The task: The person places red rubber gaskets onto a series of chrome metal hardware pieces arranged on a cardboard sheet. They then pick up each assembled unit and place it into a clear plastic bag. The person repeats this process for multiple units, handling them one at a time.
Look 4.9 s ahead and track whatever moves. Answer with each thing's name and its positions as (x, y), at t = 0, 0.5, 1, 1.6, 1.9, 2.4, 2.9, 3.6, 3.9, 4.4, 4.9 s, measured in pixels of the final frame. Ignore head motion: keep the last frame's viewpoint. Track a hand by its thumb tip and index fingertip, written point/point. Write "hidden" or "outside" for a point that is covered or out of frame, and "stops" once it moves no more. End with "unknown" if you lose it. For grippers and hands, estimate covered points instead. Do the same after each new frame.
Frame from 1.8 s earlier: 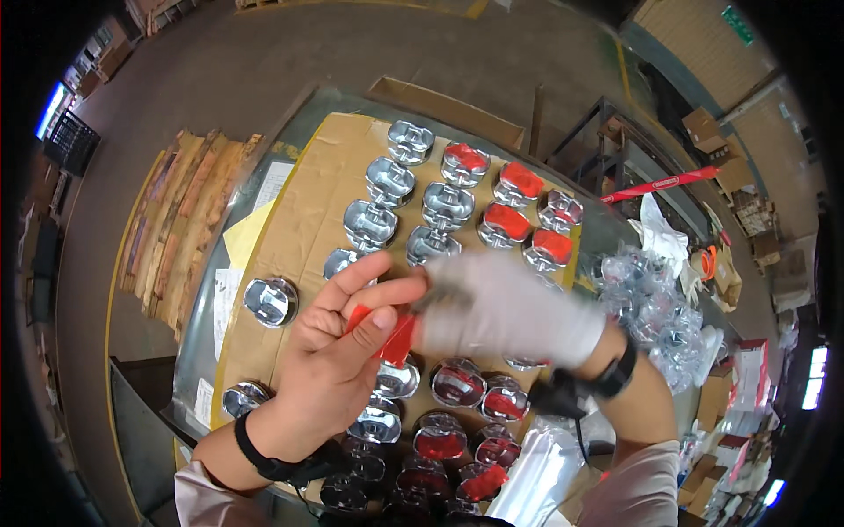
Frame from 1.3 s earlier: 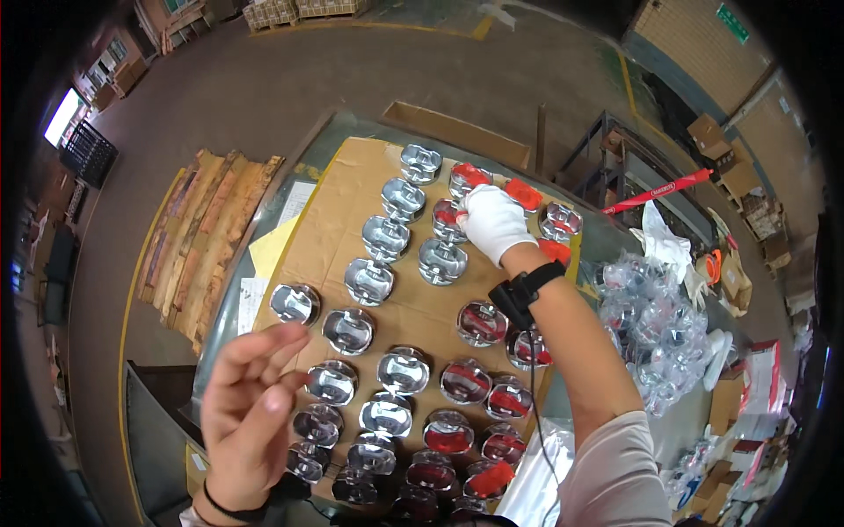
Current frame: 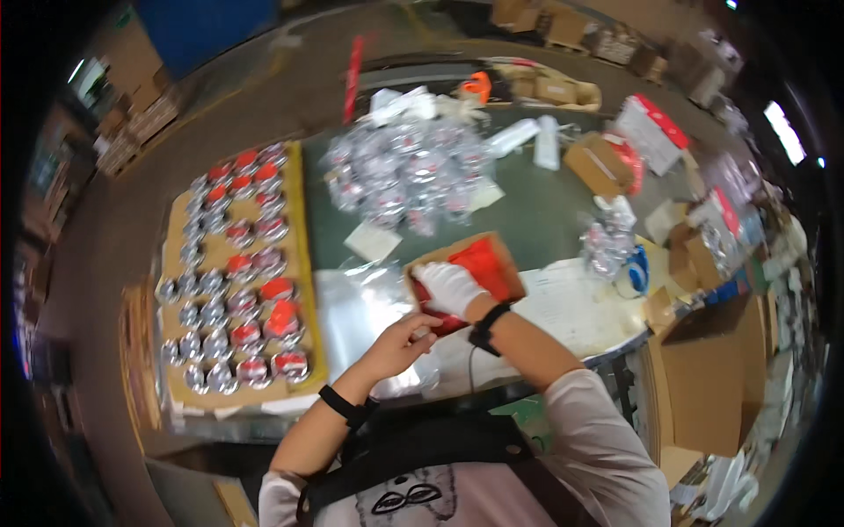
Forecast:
bunch of red gaskets: hidden (437, 304) (449, 272) (395, 300) (240, 395) (180, 409) (173, 358) (169, 338) (176, 335) (198, 381) (195, 383)
red gasket: hidden hidden hidden hidden (271, 325) (230, 280) (210, 285) stops
red gasket: hidden hidden hidden hidden hidden hidden hidden hidden hidden (198, 359) (213, 318)
left hand: (429, 343)/(431, 331) (441, 340)/(443, 332) (430, 256)/(453, 253) (389, 295)/(393, 278) (237, 388)/(237, 372) (177, 413)/(180, 388) (173, 349)/(176, 343) (166, 334)/(174, 321) (172, 332)/(183, 324) (194, 378)/(204, 376) (195, 381)/(202, 381)
right hand: (426, 297)/(423, 277) (434, 278)/(439, 278) (446, 284)/(458, 255) (418, 299)/(414, 276) (276, 325)/(275, 317) (227, 278)/(227, 276) (179, 349)/(181, 342) (227, 216)/(229, 211) (173, 316)/(183, 310) (197, 359)/(202, 361) (198, 385)/(205, 379)

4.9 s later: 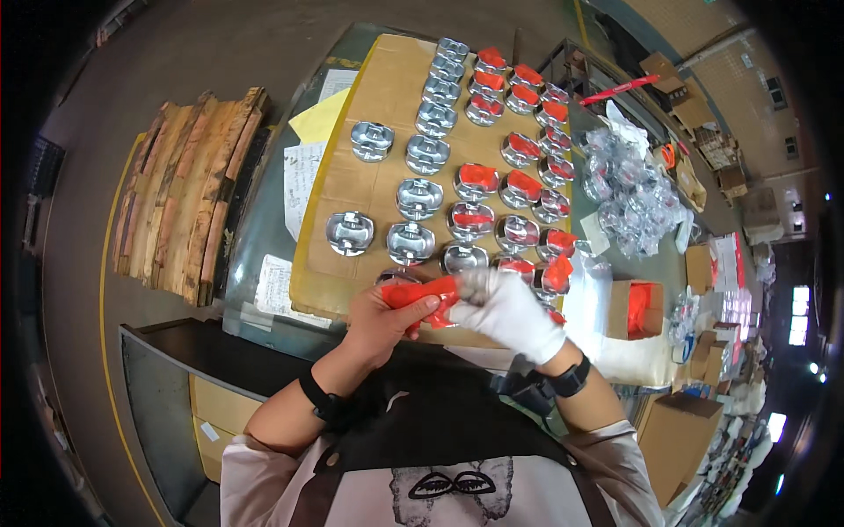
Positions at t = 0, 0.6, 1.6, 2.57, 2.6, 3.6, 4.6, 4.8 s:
bunch of red gaskets: (419, 298) (419, 313) (369, 310) (376, 249) (377, 248) hidden hidden hidden
left hand: (433, 298)/(428, 296) (428, 321)/(431, 308) (367, 313)/(372, 300) (377, 245)/(374, 223) (376, 243)/(373, 222) (371, 217)/(357, 189) (362, 221)/(357, 209) (453, 251)/(447, 237)
right hand: (450, 309)/(447, 299) (455, 316)/(460, 307) (393, 322)/(399, 304) (442, 187)/(441, 183) (440, 183)/(438, 179) (438, 147)/(439, 145) (370, 421)/(372, 374) (431, 430)/(435, 388)

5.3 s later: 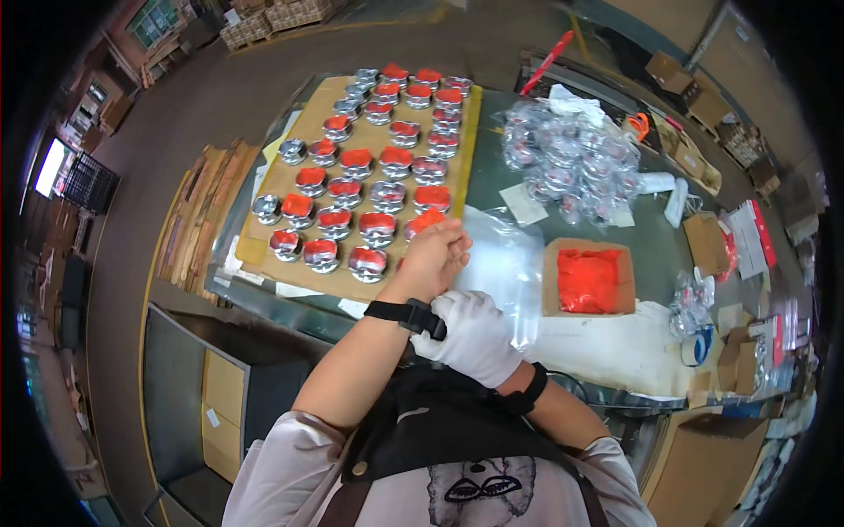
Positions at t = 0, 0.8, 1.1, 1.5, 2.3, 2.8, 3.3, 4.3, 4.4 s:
bunch of red gaskets: hidden hidden hidden (597, 271) (375, 242) (231, 231) (242, 165) (279, 137) (280, 138)
left hand: (459, 230)/(460, 224) (509, 222)/(508, 214) (531, 306)/(539, 290) (550, 281)/(554, 272) (367, 217)/(390, 213) (231, 216)/(244, 209) (240, 161)/(256, 148) (283, 130)/(289, 131) (285, 131)/(289, 131)
right hand: (416, 333)/(442, 319) (540, 301)/(544, 297) (560, 261)/(568, 279) (601, 272)/(605, 269) (397, 259)/(382, 225) (332, 105)/(340, 97) (357, 96)/(360, 93) (339, 91)/(340, 84) (321, 102)/(325, 95)

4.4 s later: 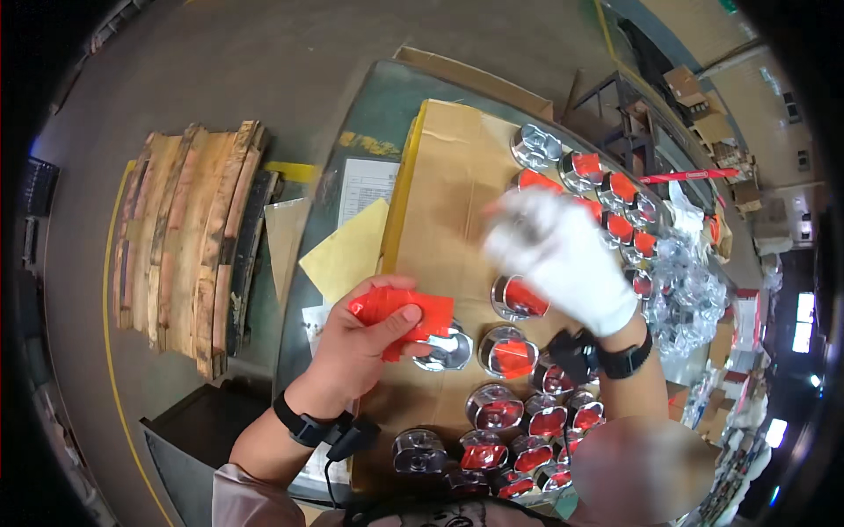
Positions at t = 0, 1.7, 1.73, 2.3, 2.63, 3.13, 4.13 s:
open cardboard box of red gaskets: (669, 416) (669, 416) (669, 416) (669, 416) (669, 416) (669, 416) (681, 389)
bunch of red gaskets: (401, 318) (360, 489) (353, 490) (359, 524) outside (626, 462) hidden
red gasket: hidden (388, 479) (400, 467) (423, 459) stops
left hand: (418, 309)/(412, 287) (374, 488)/(378, 472) (370, 488)/(374, 472) (365, 522)/(363, 499) outside (639, 454)/(642, 443) (608, 416)/(601, 413)
right hand: (510, 247)/(504, 213) (406, 482)/(409, 448) (413, 471)/(419, 440) (467, 477)/(468, 449) (639, 488)/(640, 463) (665, 453)/(665, 449) (669, 391)/(657, 388)

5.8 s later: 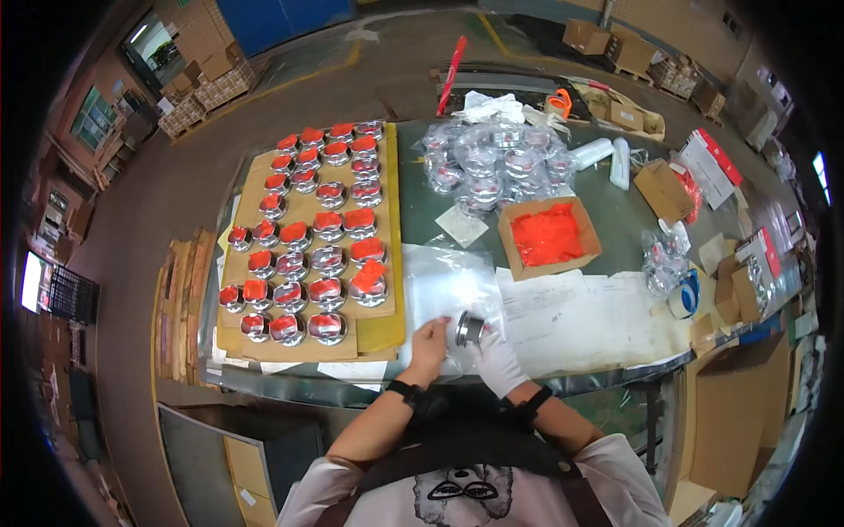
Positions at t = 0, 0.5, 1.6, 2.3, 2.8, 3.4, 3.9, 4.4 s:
chrome piston: (468, 329) (558, 334) (655, 319) stops
chrome piston: (369, 286) (369, 286) (369, 286) (369, 286) (369, 286) (380, 291) (481, 322) (544, 292)
clear plastic bag: (451, 345) (544, 337) (655, 319) stops
clear plastic bag: hidden hidden (465, 317) (455, 333) (409, 356) (273, 381) (486, 347) (548, 303)
left hand: (447, 323)/(454, 325) (530, 303)/(536, 308) (474, 317)/(461, 315) (443, 319)/(442, 318) (392, 350)/(391, 336) (288, 380)/(280, 370) (473, 309)/(471, 313) (535, 316)/(536, 308)
right hand: (471, 341)/(482, 330) (561, 344)/(580, 319) (617, 323)/(621, 316) (434, 331)/(443, 331) (400, 319)/(411, 325) (380, 301)/(384, 296) (492, 342)/(492, 329) (531, 306)/(535, 308)

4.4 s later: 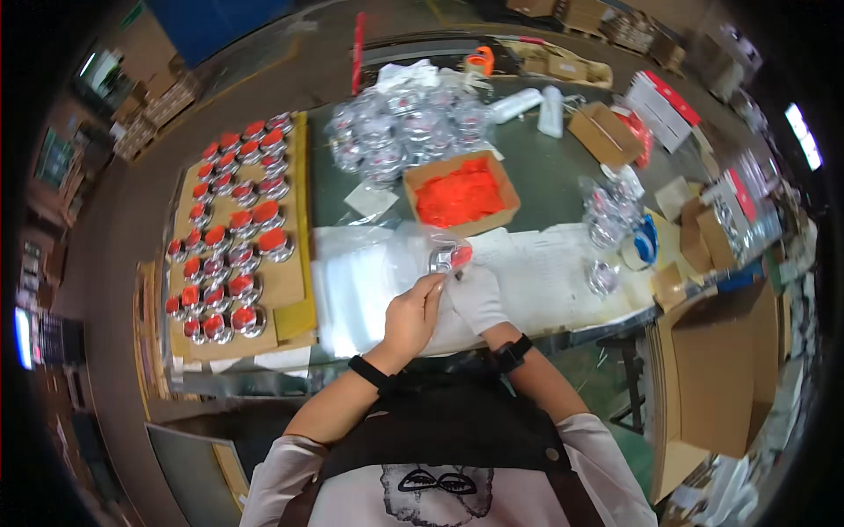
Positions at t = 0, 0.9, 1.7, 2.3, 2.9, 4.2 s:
chrome piston: (450, 258) (481, 286) (488, 294) (586, 241) stops
chrome piston: (274, 244) (274, 244) (274, 244) (274, 244) (274, 244) (429, 283)
clear plastic bag: (450, 270) (482, 289) (487, 294) (586, 241) stops
clear plastic bag: hidden hidden hidden (379, 298) (348, 308) (423, 300)
left hand: (437, 286)/(440, 277) (468, 272)/(474, 272) (476, 319)/(485, 293) (397, 295)/(391, 299) (349, 317)/(351, 307) (409, 274)/(419, 280)
right hand: (445, 275)/(452, 277) (481, 294)/(486, 286) (494, 298)/(490, 293) (444, 280)/(450, 268) (357, 262)/(364, 297) (423, 300)/(430, 278)

